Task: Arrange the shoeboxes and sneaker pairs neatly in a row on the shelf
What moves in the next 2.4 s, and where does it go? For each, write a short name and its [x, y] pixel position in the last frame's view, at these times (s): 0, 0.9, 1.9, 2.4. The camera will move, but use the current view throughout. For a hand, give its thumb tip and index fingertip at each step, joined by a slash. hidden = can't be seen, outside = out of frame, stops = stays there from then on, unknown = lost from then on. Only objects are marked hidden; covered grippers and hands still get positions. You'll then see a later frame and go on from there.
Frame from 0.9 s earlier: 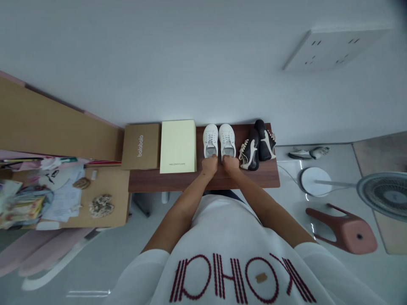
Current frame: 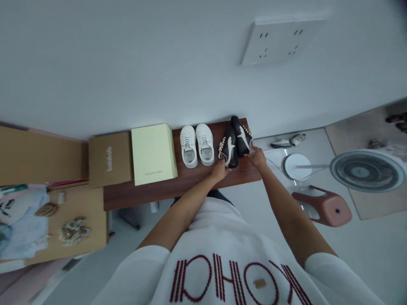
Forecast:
right hand: [246, 155]/[251, 148] [247, 156]/[248, 154] [246, 153]/[245, 154] [244, 154]/[245, 153]

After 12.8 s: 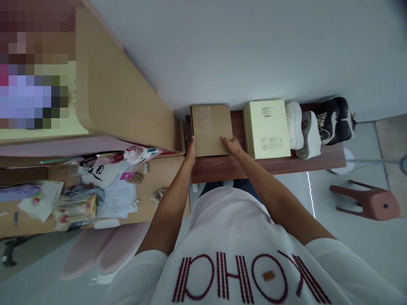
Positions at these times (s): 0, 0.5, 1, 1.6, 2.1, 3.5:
brown balabala shoebox: [212, 130] [205, 126] [200, 129] [207, 128] [215, 126] [205, 131]
right hand: [220, 137]/[226, 136] [218, 138]/[226, 130] [207, 146]/[211, 134] [218, 142]/[222, 130] [232, 138]/[234, 130] [220, 143]/[221, 137]

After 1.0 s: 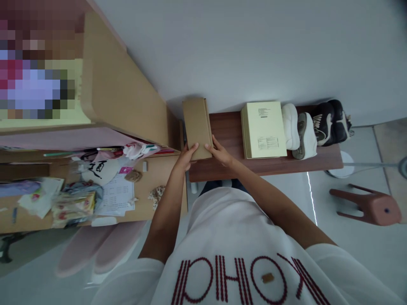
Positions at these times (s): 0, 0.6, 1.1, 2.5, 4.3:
brown balabala shoebox: [198, 128] [205, 127] [213, 125] [204, 130] [202, 129]
left hand: [198, 143]/[196, 141] [189, 140]/[200, 143] unknown
right hand: [204, 144]/[210, 134] [215, 140]/[220, 129] [229, 137]/[231, 129] [218, 143]/[219, 137] [268, 136]/[267, 135]

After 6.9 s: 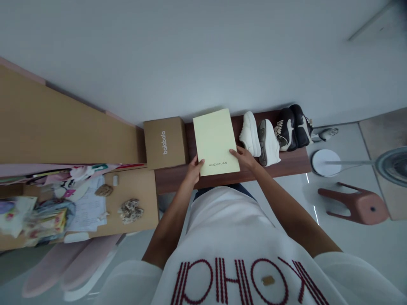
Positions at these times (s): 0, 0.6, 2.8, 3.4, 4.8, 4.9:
pale yellow shoebox: [216, 142] [208, 144] [205, 139] stops
white sneaker: [250, 134] [250, 134] [247, 133] [236, 133] stops
white sneaker: [268, 142] [268, 142] hidden [258, 133] [254, 131] [254, 131]
left hand: [206, 159]/[203, 153] [199, 159]/[193, 152] [251, 154]/[248, 151] [246, 153]/[242, 152] [275, 150]/[273, 143] [281, 152]/[279, 144]

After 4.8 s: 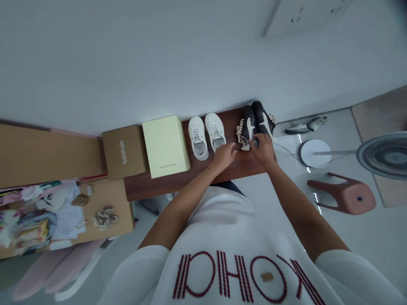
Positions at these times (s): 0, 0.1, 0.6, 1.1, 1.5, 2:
left hand: [235, 152]/[234, 145] [243, 154]/[242, 145] [250, 150]/[246, 149] [250, 147]/[249, 146] [249, 144]/[249, 145] [248, 143]/[248, 144]
right hand: [251, 142]/[253, 138] [263, 140]/[268, 133] [264, 145]/[268, 141] [263, 145]/[264, 142] [261, 144]/[260, 144] [260, 143]/[258, 143]

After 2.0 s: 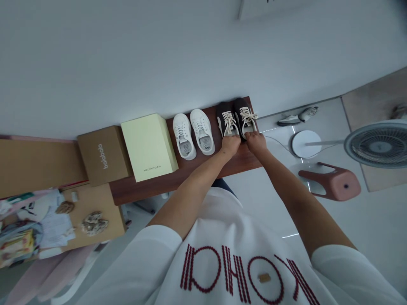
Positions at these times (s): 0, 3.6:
white sneaker: [184, 136] [195, 137]
left hand: [236, 141]/[236, 141] [189, 147]/[188, 138]
right hand: [248, 140]/[246, 139] [235, 149]/[236, 147]

